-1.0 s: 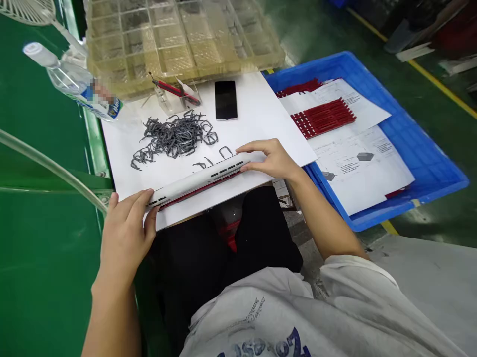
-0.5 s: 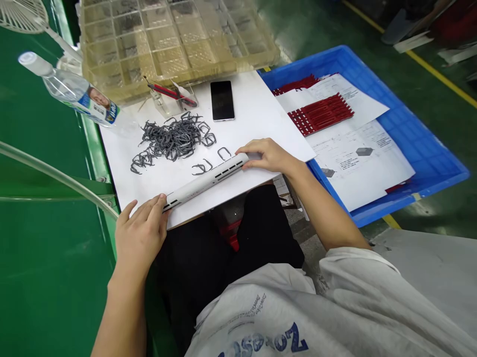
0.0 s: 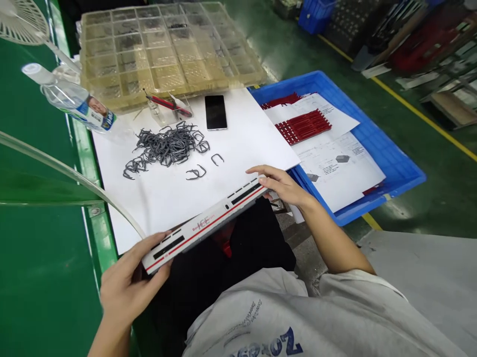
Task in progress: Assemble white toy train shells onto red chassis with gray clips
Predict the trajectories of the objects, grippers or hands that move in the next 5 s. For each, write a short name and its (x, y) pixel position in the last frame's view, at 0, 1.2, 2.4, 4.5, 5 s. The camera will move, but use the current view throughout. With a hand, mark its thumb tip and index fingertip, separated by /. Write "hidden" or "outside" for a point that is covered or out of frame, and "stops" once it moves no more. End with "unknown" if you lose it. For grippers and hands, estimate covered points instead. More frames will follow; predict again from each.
white toy train shell: (206, 222) (202, 269) (184, 269) hidden hidden
gray U-shaped clip: (217, 159) (217, 159) (217, 159) (216, 160) (205, 190)
left hand: (163, 254)/(161, 235) (150, 307)/(140, 284) (203, 280)/(195, 271) unknown
right hand: (258, 180)/(246, 176) (266, 259)/(243, 241) (199, 261)/(195, 235) (196, 166)/(200, 161) (187, 184)/(185, 184)

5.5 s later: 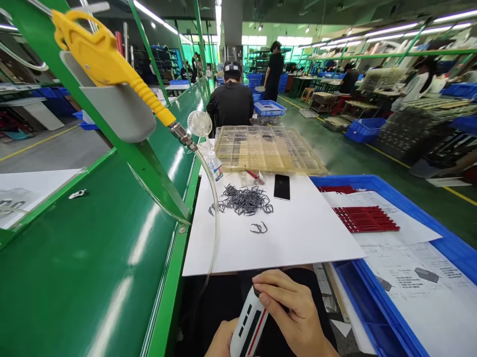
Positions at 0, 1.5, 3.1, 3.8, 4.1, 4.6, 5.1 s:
white toy train shell: (249, 325) (265, 353) outside (226, 326) (226, 327) (229, 327) (251, 325)
gray U-shaped clip: (256, 228) (256, 228) (256, 228) (282, 221) (290, 219) (294, 221) (272, 261)
right hand: (262, 296)/(249, 291) (291, 352)/(276, 323) (261, 249)/(255, 245) (283, 225)/(281, 229) (286, 227)/(284, 222) (294, 224)/(288, 217) (275, 264)/(267, 256)

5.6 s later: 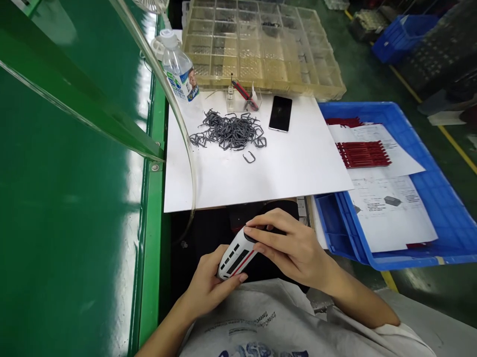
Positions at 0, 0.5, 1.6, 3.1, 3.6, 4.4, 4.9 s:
white toy train shell: (238, 255) (251, 261) (288, 285) (273, 286) (232, 278) (53, 300) (49, 288)
left hand: (245, 273)/(241, 262) (251, 277)/(248, 264) (272, 307)/(269, 290) (254, 286)/(251, 273) (219, 267)/(215, 257) (60, 286)/(54, 315) (220, 247)/(225, 239)
right hand: (257, 243)/(242, 232) (266, 252)/(255, 237) (307, 291)/(302, 269) (293, 289)/(297, 261) (253, 258)/(254, 232) (287, 171)/(285, 163) (269, 127)/(278, 113)

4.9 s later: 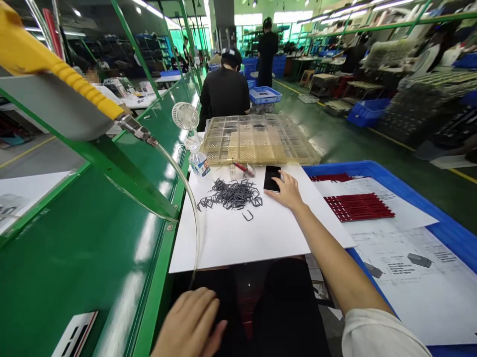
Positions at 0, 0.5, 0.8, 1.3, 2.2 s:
left hand: (212, 312)/(217, 302) (265, 252)/(256, 258) (265, 254)/(256, 261) (264, 251)/(256, 260) (263, 255)/(256, 261)
right hand: (262, 189)/(268, 178) (266, 194)/(272, 180) (267, 193)/(274, 181) (268, 195)/(274, 186) (269, 188)/(278, 174)

